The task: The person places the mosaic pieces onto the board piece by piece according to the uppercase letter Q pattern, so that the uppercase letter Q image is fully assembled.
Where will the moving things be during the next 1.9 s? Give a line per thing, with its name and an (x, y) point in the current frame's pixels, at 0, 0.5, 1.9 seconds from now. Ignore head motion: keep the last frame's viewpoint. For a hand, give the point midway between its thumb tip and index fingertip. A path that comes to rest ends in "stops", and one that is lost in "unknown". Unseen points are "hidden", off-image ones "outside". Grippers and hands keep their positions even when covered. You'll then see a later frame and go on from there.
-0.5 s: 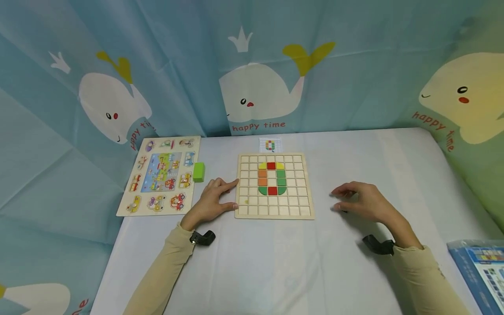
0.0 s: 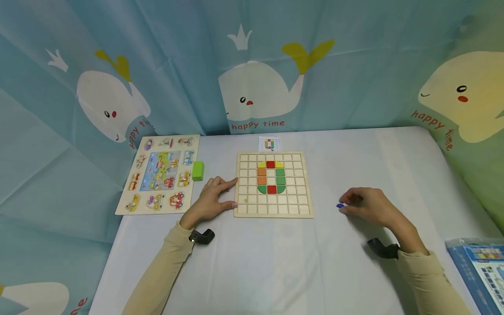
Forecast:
small blue mosaic piece: (340, 206) (338, 200) (299, 191)
right hand: (350, 208) (350, 203) (310, 195)

